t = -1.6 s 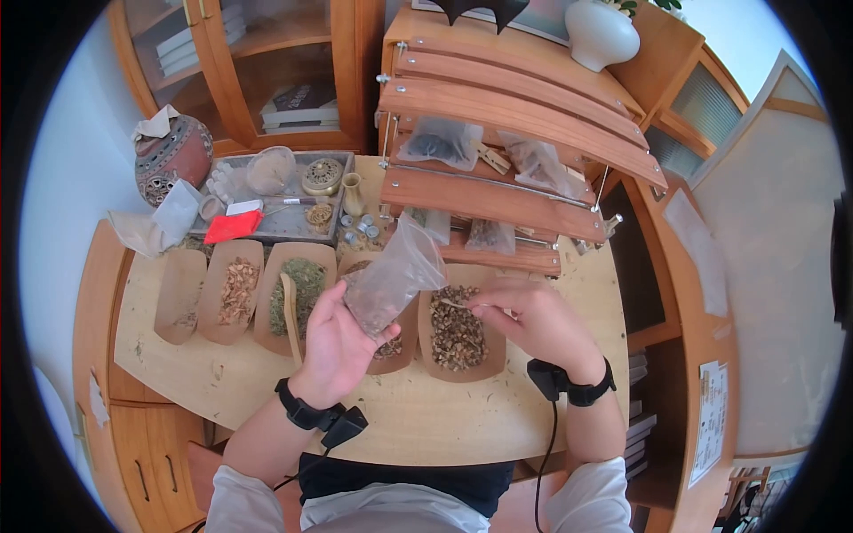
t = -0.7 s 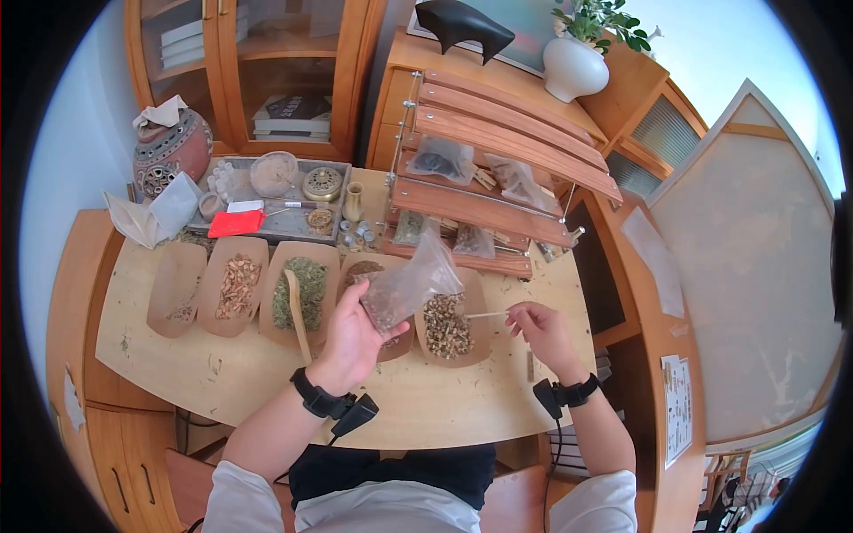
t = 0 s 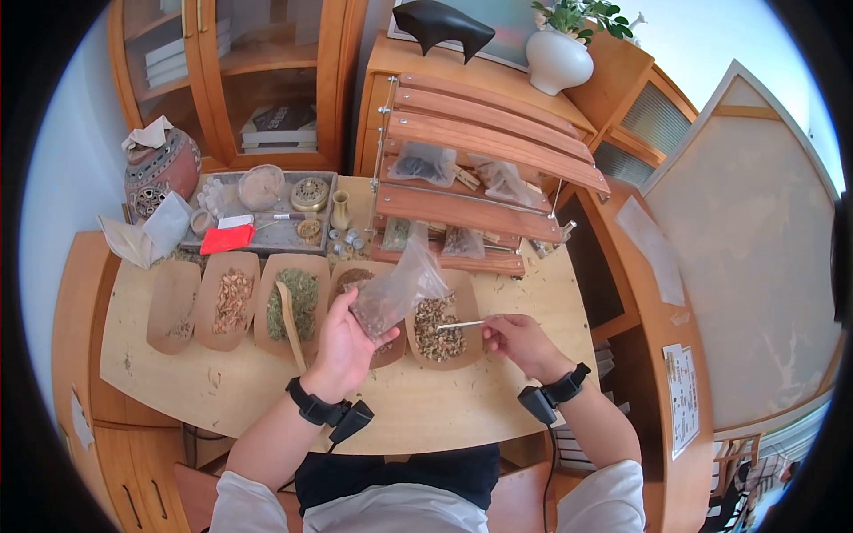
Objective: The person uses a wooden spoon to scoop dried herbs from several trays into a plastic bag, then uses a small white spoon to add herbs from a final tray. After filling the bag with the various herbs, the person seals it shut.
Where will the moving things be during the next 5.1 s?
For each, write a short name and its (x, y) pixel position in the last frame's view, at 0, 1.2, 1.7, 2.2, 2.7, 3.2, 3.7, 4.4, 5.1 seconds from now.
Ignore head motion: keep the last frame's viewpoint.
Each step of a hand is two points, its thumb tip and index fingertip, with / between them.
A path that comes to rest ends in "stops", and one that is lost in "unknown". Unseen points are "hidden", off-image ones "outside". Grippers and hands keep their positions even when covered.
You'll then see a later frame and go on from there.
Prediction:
small white spoon: (461, 324) (457, 323) (465, 316) (481, 276) (471, 331) (462, 332) (497, 275) (464, 305) (478, 297)
right hand: (492, 320)/(483, 330) (490, 317)/(481, 326) (501, 311)/(491, 320) (529, 274)/(517, 286) (498, 325)/(490, 338) (492, 326)/(485, 337) (538, 272)/(529, 285) (496, 302)/(487, 308) (514, 295)/(507, 307)

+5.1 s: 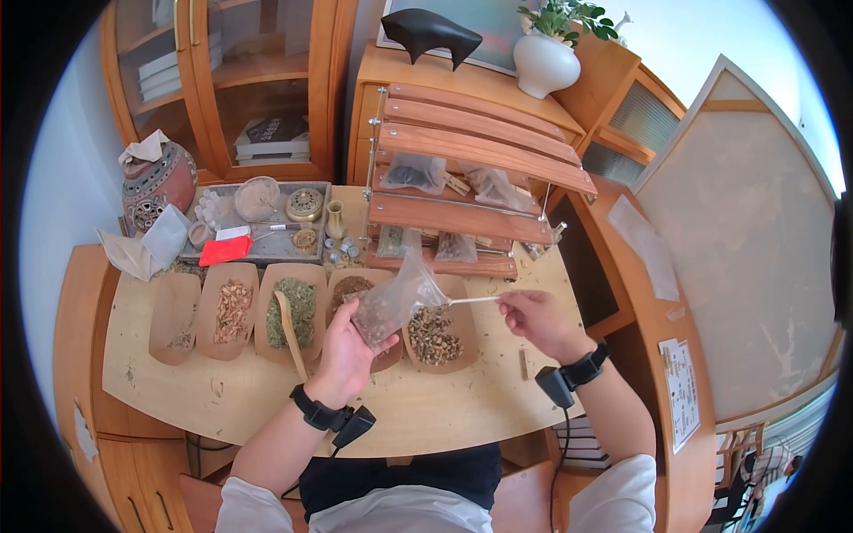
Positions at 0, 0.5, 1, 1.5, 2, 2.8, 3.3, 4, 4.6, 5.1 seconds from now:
small white spoon: (472, 300) (483, 282) (454, 331) (472, 308) (482, 273) (453, 327) (485, 279) (470, 332) (459, 326) (468, 277)
right hand: (507, 297)/(501, 308) (521, 280)/(510, 289) (480, 323)/(477, 336) (508, 302)/(500, 313) (523, 271)/(514, 282) (480, 321)/(477, 332) (522, 280)/(514, 290) (501, 322)/(493, 330) (492, 321)/(485, 331) (512, 272)/(505, 286)

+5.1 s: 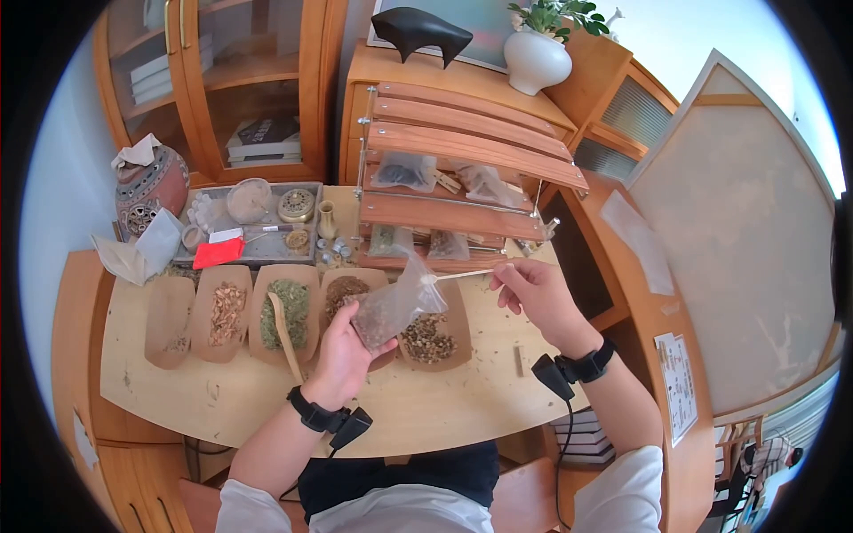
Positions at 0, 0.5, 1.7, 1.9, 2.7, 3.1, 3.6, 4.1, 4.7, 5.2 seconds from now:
small white spoon: (460, 274) (449, 312) (473, 274) (480, 315) (456, 325) (468, 274) (456, 317) (447, 329) (462, 279) (462, 328)
right hand: (505, 269)/(497, 283) (479, 307)/(472, 313) (515, 274)/(509, 288) (513, 306)/(505, 313) (490, 317)/(482, 327) (510, 270)/(504, 285) (488, 310)/(479, 316) (476, 321)/(471, 330) (505, 271)/(499, 285) (495, 318)/(487, 325)

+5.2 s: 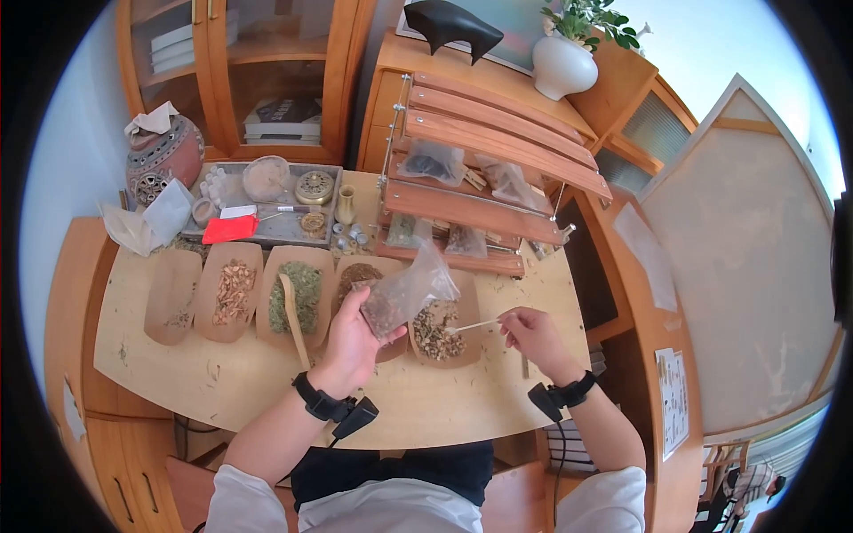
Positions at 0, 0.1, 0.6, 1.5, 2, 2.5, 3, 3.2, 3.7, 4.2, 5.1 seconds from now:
small white spoon: (475, 325) (466, 330) (467, 321) (475, 309) (460, 326) (492, 271) (486, 303) (466, 328) (468, 319) (482, 272) (458, 323)
right hand: (508, 318)/(500, 325) (495, 323)/(489, 332) (501, 317)/(494, 326) (508, 306)/(498, 312) (490, 321)/(482, 330) (532, 270)/(526, 283) (520, 298)/(511, 302) (496, 319)/(489, 328) (499, 316)/(493, 326) (529, 267)/(521, 281) (484, 318)/(485, 331)

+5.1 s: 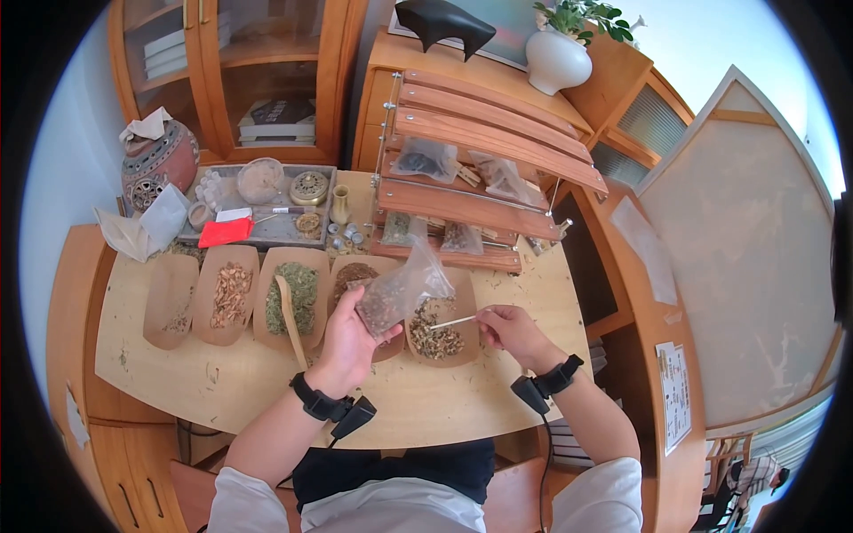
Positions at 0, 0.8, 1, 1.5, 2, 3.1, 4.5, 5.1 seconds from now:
clear plastic bag of herbs: (403, 288) (407, 289) (403, 287) (381, 268) (417, 335) (502, 375) (404, 289) (404, 288)
small white spoon: (454, 321) (473, 273) (493, 278) (465, 319) (494, 352) (511, 343) (493, 320) (455, 337)
left hand: (359, 285)/(383, 284) (363, 287)/(385, 283) (357, 286)/(383, 284) (352, 275)/(388, 272) (391, 337)/(425, 341) (454, 352)/(471, 345) (358, 286)/(382, 283) (356, 283)/(380, 279)
right hand: (480, 315)/(482, 328) (519, 267)/(512, 278) (534, 281)/(523, 287) (497, 332)/(500, 316) (490, 395)/(496, 365) (547, 354)/(546, 344) (520, 325)/(517, 327) (482, 332)/(479, 344)

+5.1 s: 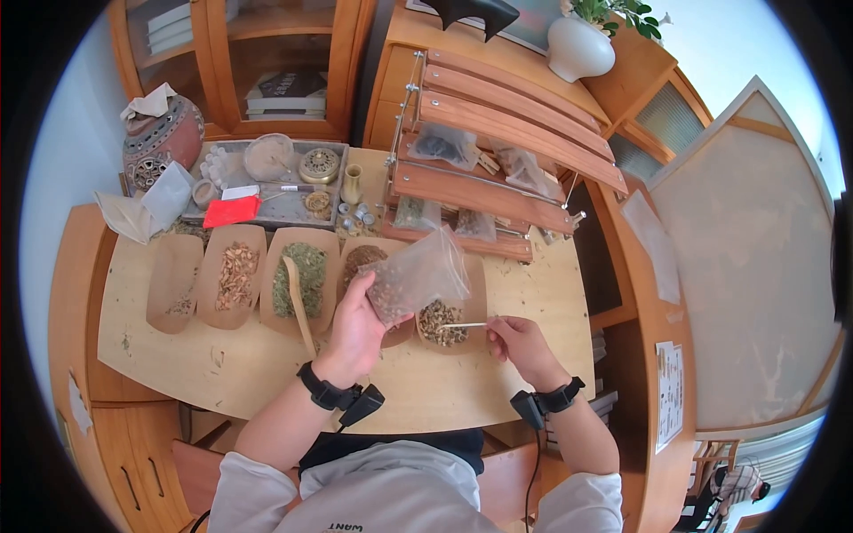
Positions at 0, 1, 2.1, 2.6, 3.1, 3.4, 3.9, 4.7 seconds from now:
small white spoon: (464, 325) (515, 261) (510, 276) (504, 287) (462, 324) (479, 307) (501, 263) (460, 316)
right hand: (492, 321)/(487, 334) (551, 272)/(541, 277) (544, 279)/(537, 290) (540, 288)/(532, 293) (491, 319)/(487, 332) (513, 307)/(508, 318) (545, 268)/(535, 278) (497, 315)/(497, 316)

